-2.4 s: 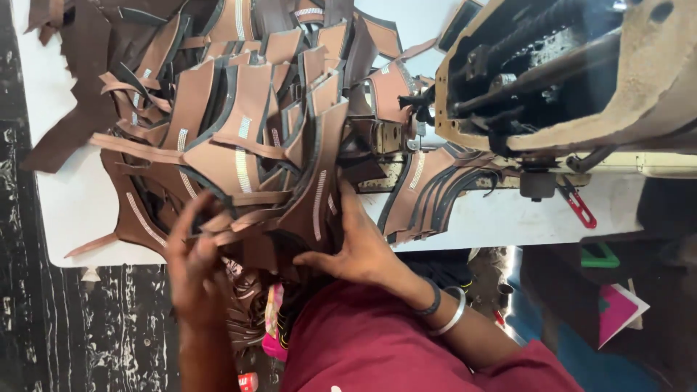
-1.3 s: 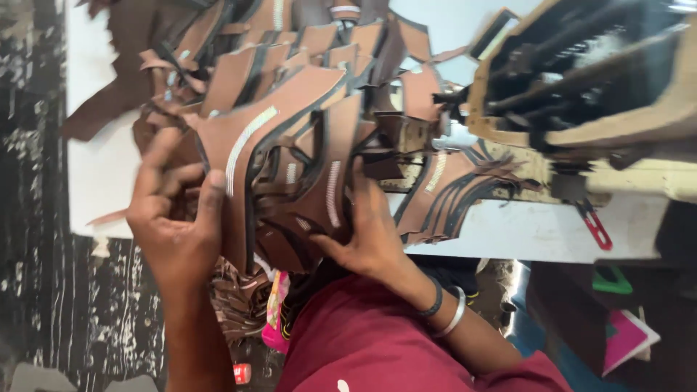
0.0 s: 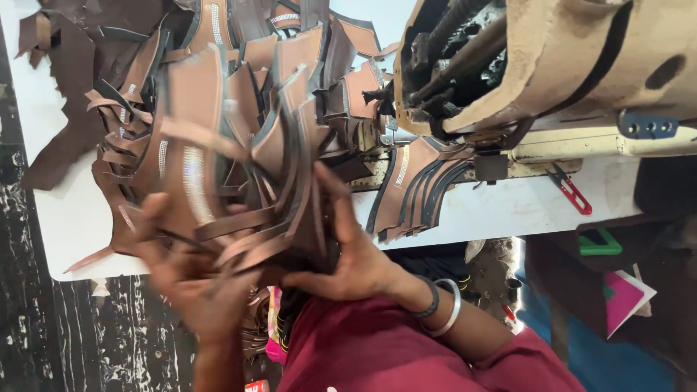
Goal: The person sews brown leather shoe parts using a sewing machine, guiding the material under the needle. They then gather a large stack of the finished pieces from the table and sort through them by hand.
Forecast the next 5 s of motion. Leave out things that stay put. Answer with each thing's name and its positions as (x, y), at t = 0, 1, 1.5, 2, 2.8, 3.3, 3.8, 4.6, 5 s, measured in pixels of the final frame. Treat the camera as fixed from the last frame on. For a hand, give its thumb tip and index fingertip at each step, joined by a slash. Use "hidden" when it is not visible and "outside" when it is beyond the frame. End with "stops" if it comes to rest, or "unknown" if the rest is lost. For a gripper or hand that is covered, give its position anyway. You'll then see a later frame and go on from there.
stack of brown leather shoe uppers: (278, 185) (315, 202) (300, 204) (295, 201) (300, 193) (301, 215) (297, 214) (292, 218) (288, 204)
left hand: (238, 232)/(154, 201) (290, 243)/(250, 215) (332, 242)/(251, 195) (307, 244)/(310, 222) (306, 268)/(307, 240) (308, 263)/(298, 226) (289, 310)/(293, 252) (330, 268)/(313, 235) (322, 280)/(312, 235)
right hand: (301, 272)/(328, 163) (349, 269)/(327, 207) (343, 267)/(337, 220) (329, 259)/(352, 187) (323, 256)/(355, 159) (338, 283)/(345, 200) (356, 290)/(362, 216) (337, 291)/(322, 208) (323, 281)/(316, 215)

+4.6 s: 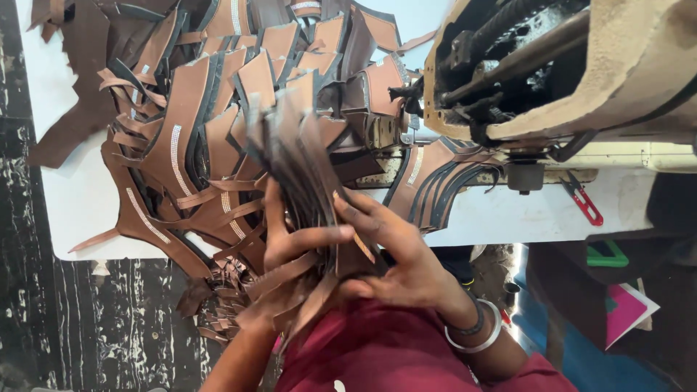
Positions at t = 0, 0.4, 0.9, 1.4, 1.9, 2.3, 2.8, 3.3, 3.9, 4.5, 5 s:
stack of brown leather shoe uppers: (310, 207) (307, 193) (339, 179) (273, 169) (338, 132) (315, 164) (291, 190) (355, 173) (388, 210) (342, 185) (298, 136)
left hand: (346, 260)/(332, 225) (341, 272)/(331, 226) (270, 250)/(228, 215) (254, 241)/(226, 237) (209, 260)/(189, 236) (260, 243)/(241, 227) (288, 269)/(267, 245) (291, 273)/(306, 230) (298, 212)/(288, 193) (290, 270)/(297, 261) (194, 195)/(123, 161)
right hand: (350, 284)/(341, 199) (336, 274)/(335, 206) (329, 264)/(328, 216) (284, 218)/(293, 159) (322, 206)/(346, 151) (312, 230)/(337, 162) (307, 278)/(327, 185) (331, 265)/(309, 197) (352, 326)/(350, 242) (320, 266)/(328, 219) (280, 232)/(285, 174)

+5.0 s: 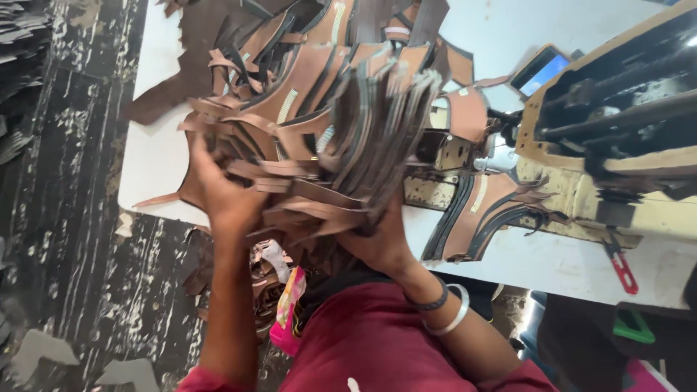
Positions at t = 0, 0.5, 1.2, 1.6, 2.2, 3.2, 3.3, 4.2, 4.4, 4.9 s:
stack of brown leather shoe uppers: (370, 147) (367, 146) (365, 196) (376, 193) (373, 204) (378, 200) (379, 200) (372, 201) (368, 198) (384, 193)
left hand: (262, 176)/(212, 131) (329, 221)/(311, 175) (320, 246)/(336, 245) (351, 267)/(352, 242) (343, 251)/(355, 203) (362, 240)/(340, 195) (366, 243)/(343, 202) (339, 268)/(357, 252) (346, 282)/(343, 256) (350, 301)/(358, 227)
right hand: (332, 229)/(354, 178) (359, 238)/(386, 172) (370, 286)/(411, 184) (398, 277)/(408, 238) (422, 267)/(416, 254) (450, 268)/(433, 255) (448, 266)/(429, 254) (393, 278)/(414, 200) (370, 274)/(408, 198) (436, 229)/(411, 237)

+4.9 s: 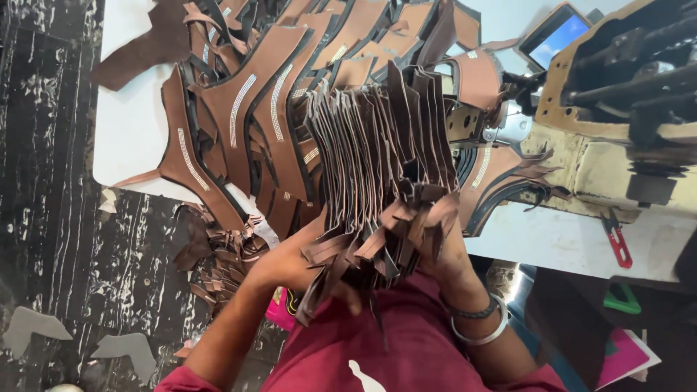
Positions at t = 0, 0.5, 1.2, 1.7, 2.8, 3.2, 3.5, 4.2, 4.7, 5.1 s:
stack of brown leather shoe uppers: (379, 169) (355, 163) (355, 181) (358, 159) (446, 310) (552, 261) (550, 213) (519, 214) (501, 225) (497, 230)
left hand: (345, 282)/(352, 205) (331, 246)/(335, 234) (329, 260)/(339, 229) (344, 236)/(338, 190) (394, 346)/(447, 276) (546, 334)/(540, 302) (558, 253)/(535, 168) (521, 224)/(528, 192) (503, 206)/(495, 182) (533, 195)/(533, 190)
right hand: (434, 206)/(407, 215) (380, 250)/(411, 169) (382, 239)/(380, 194) (374, 232)/(376, 194) (447, 350)/(459, 258) (506, 324)/(561, 283) (551, 245)/(587, 226) (572, 232)/(577, 238) (533, 191)/(523, 190) (534, 215)/(537, 206)

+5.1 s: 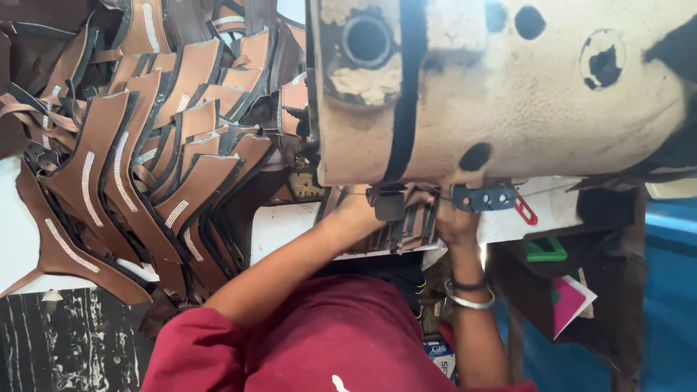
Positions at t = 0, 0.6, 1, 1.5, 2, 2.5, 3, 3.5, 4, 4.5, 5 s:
stack of brown leather shoe uppers: (401, 226) (388, 223) (374, 214) (376, 211) (432, 225) (436, 226) (428, 222) (432, 225) (417, 230) (411, 232) (401, 233)
left hand: (411, 189)/(415, 182) (365, 212)/(349, 187) (374, 216)/(333, 174) (372, 205)/(329, 170) (439, 277)/(437, 202) (401, 189)/(406, 177) (432, 193)/(441, 184) (429, 189)/(435, 173) (438, 193)/(439, 178) (443, 205)/(451, 189) (441, 203)/(439, 165)
right hand: (436, 199)/(438, 189) (410, 216)/(428, 200) (391, 204)/(412, 177) (401, 191)/(409, 180) (462, 238)/(471, 218) (485, 224)/(499, 216) (471, 217)/(485, 220) (486, 203)/(503, 202) (488, 198)/(499, 202) (452, 202)/(447, 198) (451, 203)/(452, 196)

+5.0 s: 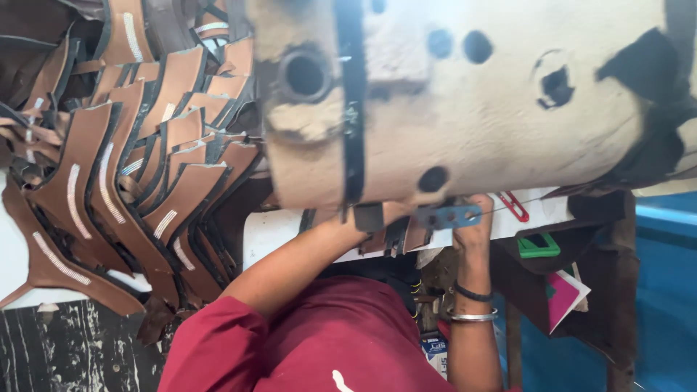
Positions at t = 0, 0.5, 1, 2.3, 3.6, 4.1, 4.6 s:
stack of brown leather shoe uppers: (401, 231) (392, 190) stops
bunch of brown leather shoe uppers: (158, 201) (158, 201) (153, 204) (192, 231) (214, 220) (225, 212) (213, 208)
left hand: (440, 200)/(438, 162) (267, 227)/(255, 218) (155, 198)/(39, 195) (66, 274)/(119, 221) (249, 269)/(239, 260) (257, 261)/(256, 247) (225, 234)/(235, 227)
right hand: (451, 200)/(452, 193) (332, 247)/(321, 218) (205, 251)/(205, 207) (283, 241)/(264, 204) (252, 287)/(264, 190) (259, 281)/(250, 193) (242, 286)/(233, 207)

